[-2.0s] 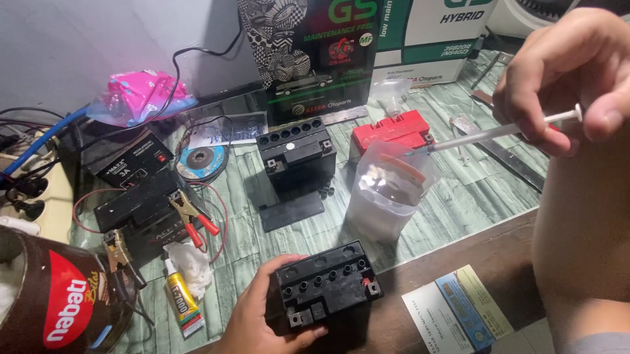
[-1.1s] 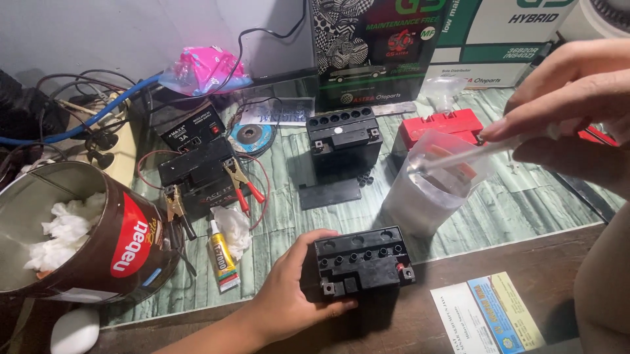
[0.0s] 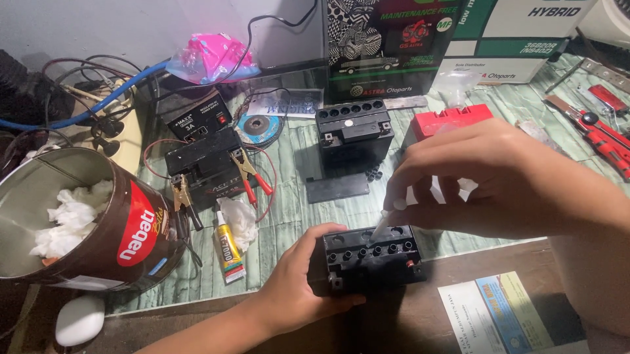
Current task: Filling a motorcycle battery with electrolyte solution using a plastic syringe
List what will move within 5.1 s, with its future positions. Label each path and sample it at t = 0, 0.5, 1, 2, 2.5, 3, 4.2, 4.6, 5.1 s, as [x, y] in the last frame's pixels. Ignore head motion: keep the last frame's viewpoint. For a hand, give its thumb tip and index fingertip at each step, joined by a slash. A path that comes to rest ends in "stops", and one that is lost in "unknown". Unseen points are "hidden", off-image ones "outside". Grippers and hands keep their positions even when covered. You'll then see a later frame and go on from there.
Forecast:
thin clear plastic syringe: [384, 221] [373, 238] [370, 239] [371, 234] [372, 233] [373, 235] [375, 234] stops
left hand: [359, 305]/[346, 232] [360, 304]/[344, 232] [359, 304]/[345, 231] [360, 303]/[346, 231] [360, 304]/[346, 231] [360, 304]/[346, 231] [372, 322]/[358, 250] [382, 340]/[373, 253] [383, 339]/[374, 252]
right hand: [396, 218]/[404, 218] [379, 245]/[388, 234] [375, 246]/[381, 237] [379, 235]/[394, 232] [378, 233]/[397, 231] [381, 233]/[391, 235] [380, 234]/[393, 228] [383, 231]/[395, 226] [390, 224]/[399, 221]

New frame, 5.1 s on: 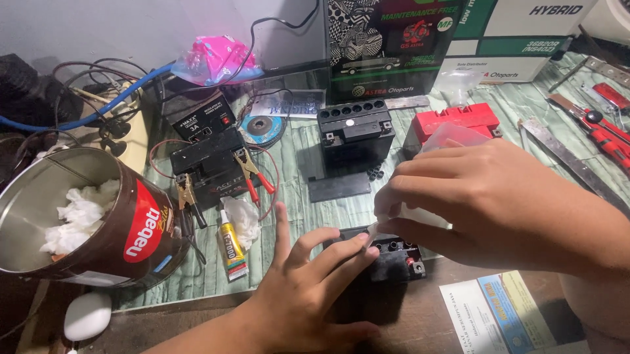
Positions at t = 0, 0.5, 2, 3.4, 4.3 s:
thin clear plastic syringe: [375, 228] [375, 229] [374, 228] [382, 217] [380, 220]
left hand: [381, 335]/[372, 249] [380, 335]/[373, 251] [359, 260]/[359, 218] [362, 248]/[363, 238] [362, 301]/[347, 211]
right hand: [386, 220]/[395, 218] [387, 226]/[395, 221] [385, 223]/[394, 223] [436, 186]/[409, 175] [416, 277]/[408, 232]

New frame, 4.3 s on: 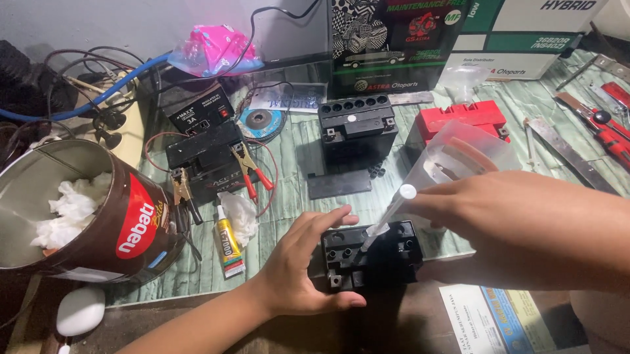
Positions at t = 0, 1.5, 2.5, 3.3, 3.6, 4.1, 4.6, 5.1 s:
left hand: [362, 304]/[348, 211] [364, 301]/[355, 231] stops
right hand: [417, 281]/[411, 233] [383, 296]/[380, 223] [382, 296]/[380, 225] [383, 299]/[380, 225] [383, 298]/[379, 226] [384, 298]/[379, 226] [384, 298]/[378, 224] [397, 319]/[394, 227]

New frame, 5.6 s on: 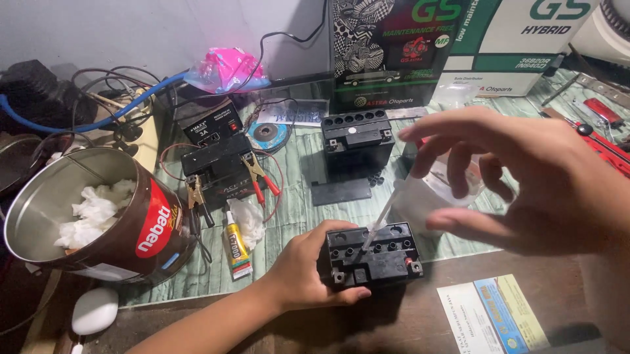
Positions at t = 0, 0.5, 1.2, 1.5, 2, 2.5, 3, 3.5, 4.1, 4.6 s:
thin clear plastic syringe: [382, 217] [382, 218] [377, 227] [375, 235] [380, 224] [382, 222] [381, 223] [379, 232] [381, 222] [381, 220]
right hand: [429, 222]/[412, 138] [375, 191]/[406, 216] [375, 197]/[373, 216] [377, 216]/[391, 245] [384, 192]/[371, 239] [390, 185]/[366, 236] [383, 187]/[372, 242] [388, 213]/[373, 247] [390, 185]/[366, 237] [388, 184]/[367, 237]

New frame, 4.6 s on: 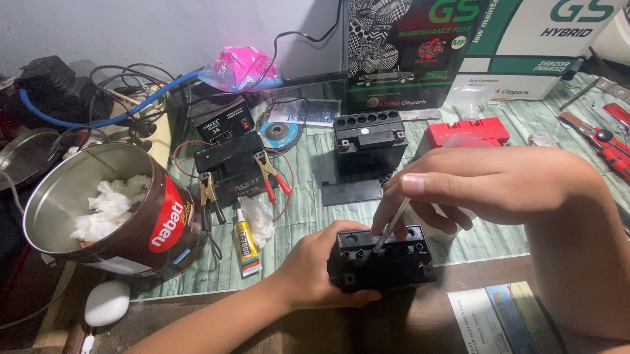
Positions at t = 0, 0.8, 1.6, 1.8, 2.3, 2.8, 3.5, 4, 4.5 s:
right hand: [404, 185]/[379, 238] [401, 188]/[383, 239] [404, 193]/[382, 240] [410, 180]/[388, 238] [403, 187]/[387, 243] [400, 177]/[387, 238] [403, 179]/[388, 236] [390, 234]/[386, 241] [390, 234]/[387, 239]

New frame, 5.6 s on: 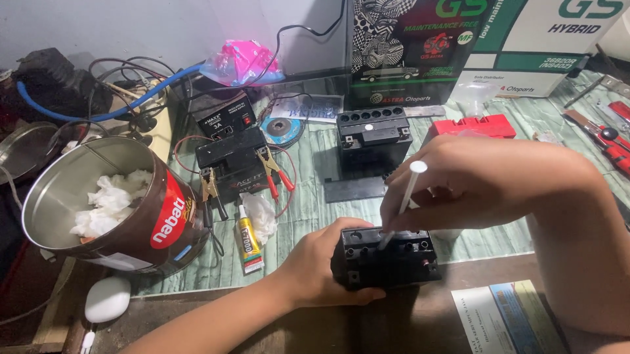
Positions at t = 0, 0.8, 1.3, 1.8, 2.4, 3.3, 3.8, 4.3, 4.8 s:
thin clear plastic syringe: [402, 209] [566, 161] [581, 169] [594, 176] [602, 172] [595, 171] [594, 172] [587, 171] [593, 170]
right hand: [403, 227]/[396, 234] [624, 154]/[592, 151] unknown

